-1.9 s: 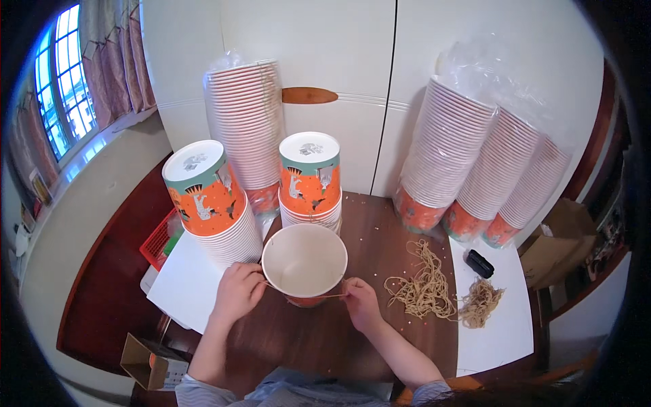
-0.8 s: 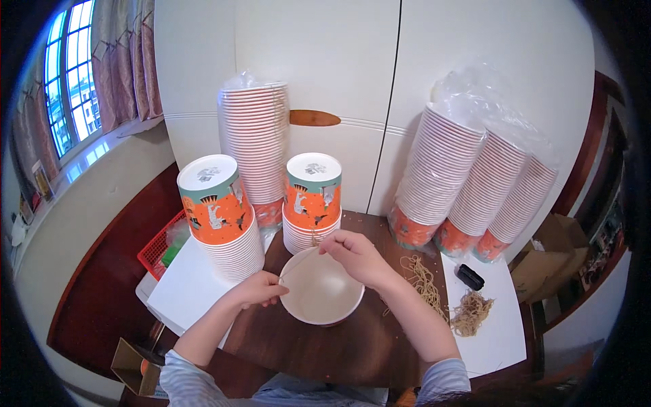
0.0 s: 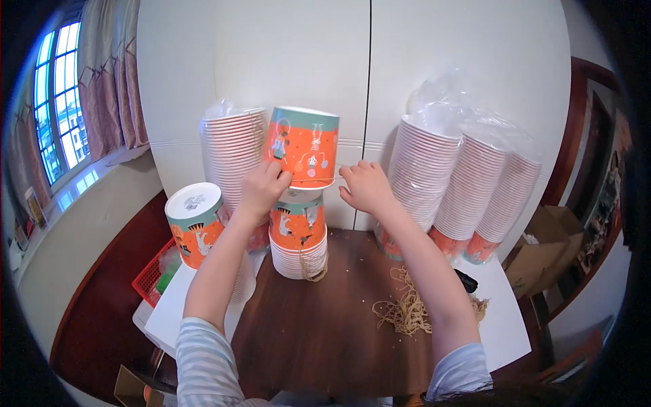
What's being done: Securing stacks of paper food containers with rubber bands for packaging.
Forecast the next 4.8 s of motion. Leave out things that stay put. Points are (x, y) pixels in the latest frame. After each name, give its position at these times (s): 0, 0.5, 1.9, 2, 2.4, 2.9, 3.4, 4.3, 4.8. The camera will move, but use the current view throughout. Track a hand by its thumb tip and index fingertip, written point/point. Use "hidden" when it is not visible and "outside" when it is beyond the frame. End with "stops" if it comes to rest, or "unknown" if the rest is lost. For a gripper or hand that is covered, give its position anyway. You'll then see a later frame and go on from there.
orange paper bucket with twine handle: (302, 148) (304, 176) (298, 208) stops
orange and teal paper bucket: (197, 224) (197, 224) (197, 224) (197, 224) (197, 224) (197, 224) (197, 224) (208, 221) (181, 164)
left hand: (283, 181)/(281, 181) (281, 207)/(281, 202) (286, 252)/(287, 247) (285, 253)/(286, 247) (272, 226)/(269, 217) (271, 231)/(269, 220) (284, 260)/(275, 239) (195, 214)/(187, 201) (158, 177)/(150, 166)
right hand: (342, 186)/(347, 177) (332, 213)/(339, 189) (333, 236)/(333, 233) (334, 236)/(333, 233) (335, 239)/(331, 223) (335, 244)/(331, 227) (341, 275)/(341, 258) (447, 394)/(427, 391) (424, 389)/(405, 389)

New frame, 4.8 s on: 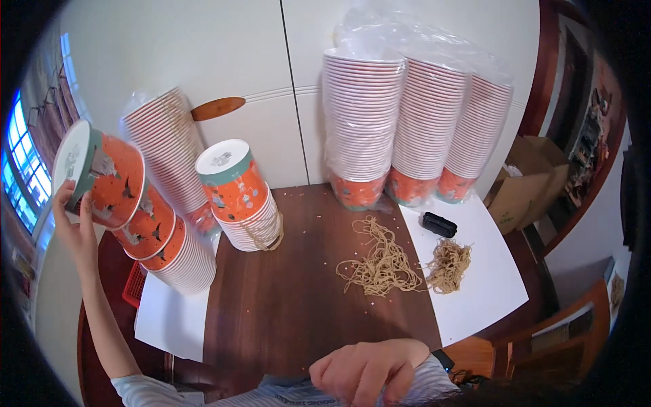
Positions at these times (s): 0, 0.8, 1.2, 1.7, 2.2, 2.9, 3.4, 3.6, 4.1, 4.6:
orange and teal paper bucket: (100, 175) (308, 233) (329, 228) (294, 265) (297, 270) (283, 258) stops
piece of tan twine: hidden hidden hidden hidden hidden (376, 245) (307, 258) (308, 258) (308, 269) (305, 269)
left hand: (82, 197)/(73, 190) (237, 217)/(257, 206) (265, 224)/(269, 216) (254, 238)/(250, 239) (254, 253)/(251, 250) (312, 287)/(309, 277) (295, 278)/(298, 257) (297, 279)/(300, 257) (306, 279)/(303, 266) (298, 273)/(298, 268)
right hand: (363, 397)/(342, 395) (351, 238)/(351, 213) (371, 222)/(373, 201) (354, 234)/(348, 229) (369, 262)/(370, 259) (371, 231)/(371, 227) (318, 261)/(314, 254) (317, 263)/(315, 256) (316, 276)/(314, 266) (314, 276)/(311, 265)

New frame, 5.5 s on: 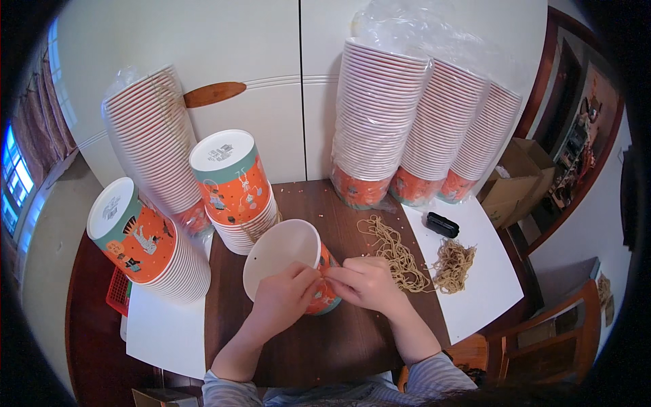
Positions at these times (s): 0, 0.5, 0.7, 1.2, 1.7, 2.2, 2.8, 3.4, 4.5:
orange and teal paper bucket: (290, 266) (291, 265) (291, 265) (291, 265) (290, 264) (291, 265) (282, 284) (278, 281) (289, 270)
piece of tan twine: (322, 276) (323, 276) (323, 276) (323, 276) (324, 274) (322, 275) (312, 281) (320, 286) (308, 282)
left hand: (316, 283)/(315, 276) (315, 286)/(316, 279) (315, 287)/(316, 279) (315, 287)/(315, 281) (314, 285)/(314, 280) (317, 287)/(315, 284) (317, 283)/(309, 269) (319, 293)/(318, 274) (314, 298)/(313, 274)

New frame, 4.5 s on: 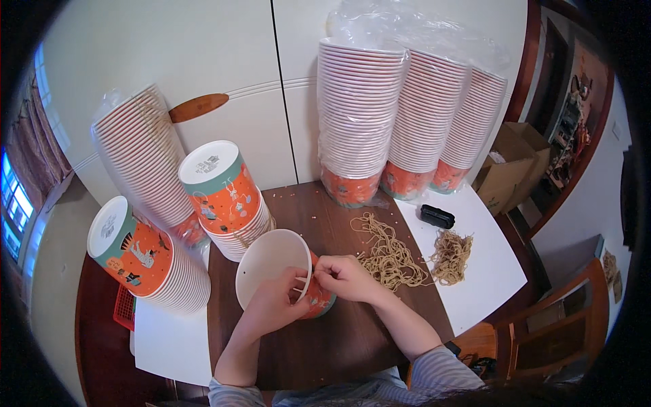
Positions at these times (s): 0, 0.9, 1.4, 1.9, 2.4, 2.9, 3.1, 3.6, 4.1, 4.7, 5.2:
piece of tan twine: (302, 284) (312, 278) (311, 278) (308, 274) (315, 280) (322, 274) (331, 279) stops
left hand: (309, 299)/(306, 276) (306, 293)/(308, 275) (306, 284)/(309, 279) (296, 279)/(299, 280) (292, 275)/(296, 278) (311, 275)/(316, 267) (312, 276)/(314, 268) (313, 279)/(315, 273) (313, 279)/(312, 274) (315, 279)/(318, 279) (316, 279)/(317, 280)
right hand: (317, 276)/(321, 277) (318, 278)/(323, 278) (318, 282)/(321, 279) (324, 278)/(327, 275) (322, 280)/(322, 279) (329, 284)/(328, 278) (336, 276)/(338, 269) (329, 274)/(324, 265) (327, 277)/(324, 266) (328, 269)/(329, 265) (323, 268)/(330, 265)

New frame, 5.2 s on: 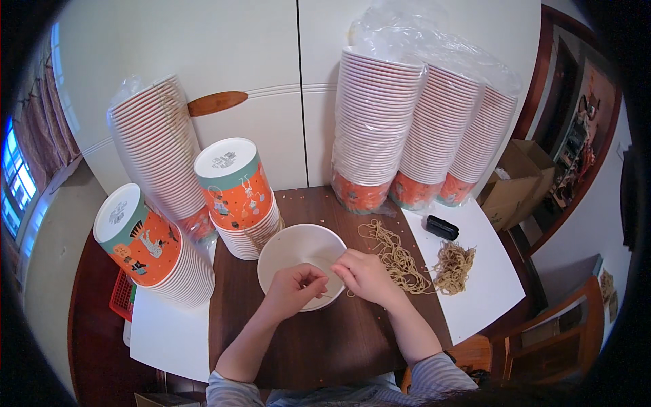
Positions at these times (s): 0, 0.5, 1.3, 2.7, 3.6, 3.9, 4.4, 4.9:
piece of tan twine: (336, 278) (343, 283) (340, 288) (323, 296) (328, 297) (328, 294) stops
left hand: (324, 280)/(325, 281) (318, 272)/(318, 273) (334, 290)/(337, 290) (318, 286)/(315, 284) (319, 294)/(312, 290) (320, 296)/(318, 291) (320, 289)/(320, 287) (324, 287)/(319, 286)
right hand: (332, 270)/(339, 267) (352, 272)/(352, 257) (346, 275)/(343, 278) (330, 297)/(332, 284) (327, 282)/(336, 269) stops

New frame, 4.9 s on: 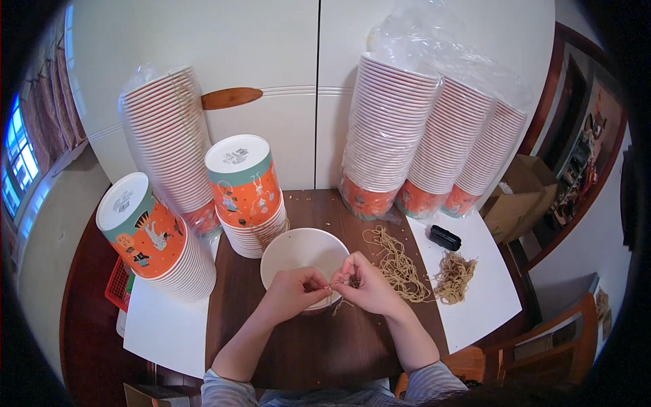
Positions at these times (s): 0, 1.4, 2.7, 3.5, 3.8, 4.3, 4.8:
left hand: (329, 289)/(324, 288) (322, 286)/(327, 292) (327, 297)/(326, 298) (319, 293)/(320, 292) (320, 293)/(320, 291) (319, 288)/(318, 286) (317, 283)/(316, 282)
right hand: (334, 284)/(344, 272) (333, 296)/(332, 288) stops

